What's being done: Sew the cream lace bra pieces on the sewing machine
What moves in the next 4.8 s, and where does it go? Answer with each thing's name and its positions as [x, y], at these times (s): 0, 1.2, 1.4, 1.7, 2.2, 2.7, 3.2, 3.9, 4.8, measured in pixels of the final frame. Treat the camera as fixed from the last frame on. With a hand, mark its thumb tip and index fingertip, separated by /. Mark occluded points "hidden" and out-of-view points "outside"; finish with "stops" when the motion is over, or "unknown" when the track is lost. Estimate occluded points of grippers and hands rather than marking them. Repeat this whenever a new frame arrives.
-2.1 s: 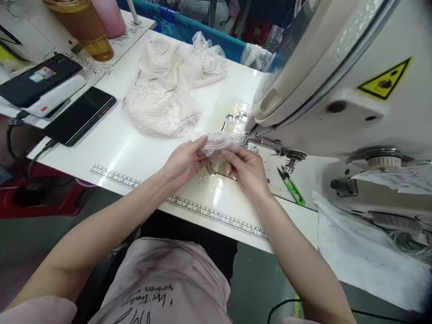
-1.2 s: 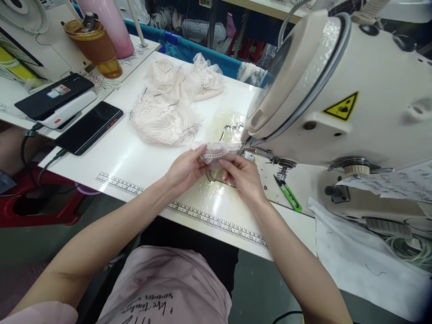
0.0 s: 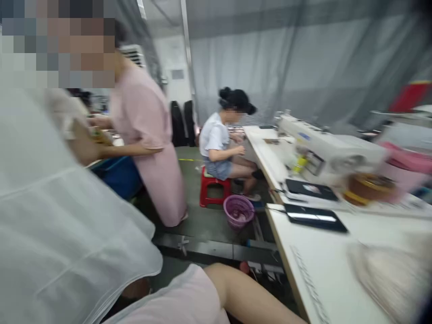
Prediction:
cream lace bra piece: hidden hidden hidden hidden outside [398, 279] outside outside outside

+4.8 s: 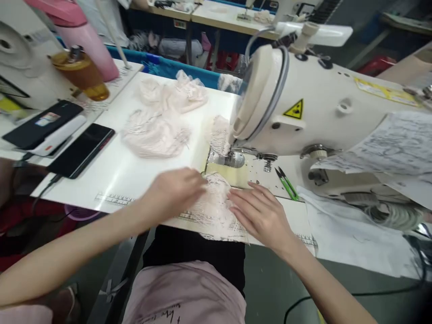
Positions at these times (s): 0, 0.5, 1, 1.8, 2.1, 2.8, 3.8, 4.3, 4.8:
cream lace bra piece: [215, 207] [217, 200] [214, 200] [220, 187] [220, 183] [219, 179] [221, 166] [225, 163] [224, 163]
left hand: [203, 187]/[207, 181] [216, 172]/[214, 168] [223, 166]/[219, 169] [230, 177]/[232, 167] [229, 172]/[232, 163] [228, 170]/[231, 162] [210, 213]/[219, 195] [220, 170]/[222, 168] [220, 162]/[221, 170]
right hand: [234, 209]/[227, 199] [234, 174]/[228, 166] [237, 180]/[231, 171] [242, 174]/[233, 171] unknown

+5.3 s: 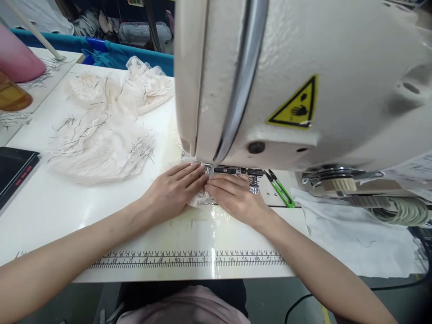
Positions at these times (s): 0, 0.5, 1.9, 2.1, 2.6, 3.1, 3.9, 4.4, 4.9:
cream lace bra piece: [201, 184] [200, 184] [194, 180] [195, 179] [198, 177] [199, 174] [195, 168] stops
left hand: [195, 188]/[208, 176] [196, 189]/[208, 175] [186, 183]/[203, 175] [188, 183]/[202, 173] [195, 189]/[201, 171] [195, 188]/[201, 173] [195, 183]/[205, 175] [192, 179]/[195, 180] [191, 187]/[194, 184]
right hand: [217, 188]/[204, 191] [218, 187]/[208, 188] [208, 186]/[201, 189] [209, 186]/[203, 188] [215, 186]/[207, 185] [219, 183]/[211, 183] [220, 177]/[211, 175] [216, 183]/[205, 181] [211, 186]/[207, 185]

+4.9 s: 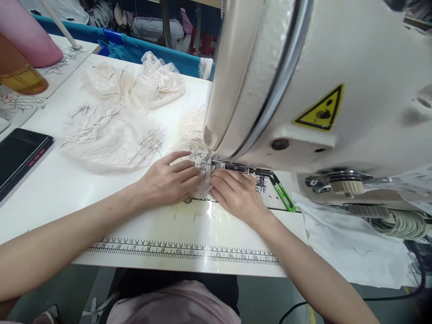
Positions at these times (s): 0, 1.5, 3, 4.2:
cream lace bra piece: [201, 167] [202, 174] [204, 176] [200, 163]
left hand: [198, 182]/[201, 179] [199, 192]/[213, 174] [200, 191]/[214, 170] [201, 178]/[205, 173]
right hand: [217, 183]/[213, 182] [209, 193]/[206, 195] [229, 179]/[221, 179] [223, 180]/[213, 180]

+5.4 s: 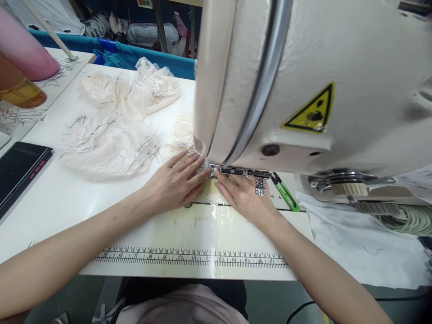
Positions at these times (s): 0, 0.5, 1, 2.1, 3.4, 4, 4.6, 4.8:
cream lace bra piece: [194, 160] [189, 156] [188, 154] [181, 151] stops
cream lace bra piece: [110, 147] [110, 147] [110, 147] [104, 154] [171, 222] [190, 235] [192, 222] [197, 217]
left hand: [203, 183]/[209, 172] [204, 182]/[208, 172] [203, 182]/[208, 171] [168, 157]/[167, 156] [203, 261]/[213, 253] [196, 193]/[190, 191] [196, 179]/[191, 174] [206, 189]/[208, 180]
right hand: [218, 183]/[213, 171] [213, 190]/[213, 176] [211, 191]/[212, 175] [226, 182]/[229, 173] [225, 183]/[223, 176] [209, 206]/[203, 183] [230, 187]/[220, 175] [227, 190]/[215, 186]

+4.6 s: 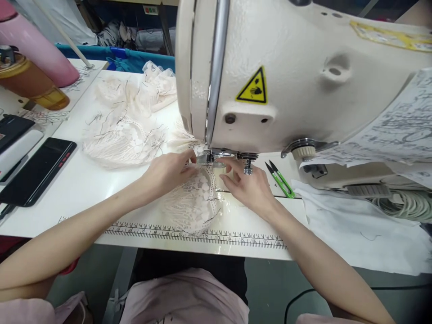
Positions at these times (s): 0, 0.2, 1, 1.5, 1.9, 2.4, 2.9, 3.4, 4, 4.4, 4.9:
cream lace bra piece: [191, 202] [195, 197] [193, 190] [193, 189] [192, 187] [193, 178] [196, 177] [198, 172] stops
left hand: [195, 166]/[191, 163] [204, 174]/[206, 167] [207, 178]/[212, 164] [208, 178]/[212, 164] [209, 176]/[213, 163] [189, 225]/[194, 219] [201, 192]/[202, 184] [202, 182]/[202, 188] [197, 183]/[211, 179] [196, 181]/[211, 177] [205, 183]/[211, 178]
right hand: [226, 174]/[217, 163] [223, 176]/[213, 174] [226, 172]/[214, 162] [226, 171]/[214, 163] [228, 171]/[214, 162] [235, 180]/[220, 186] [218, 183]/[218, 186] [217, 183]/[212, 184] [217, 182]/[210, 182] [222, 178]/[213, 177] [219, 177]/[212, 177]

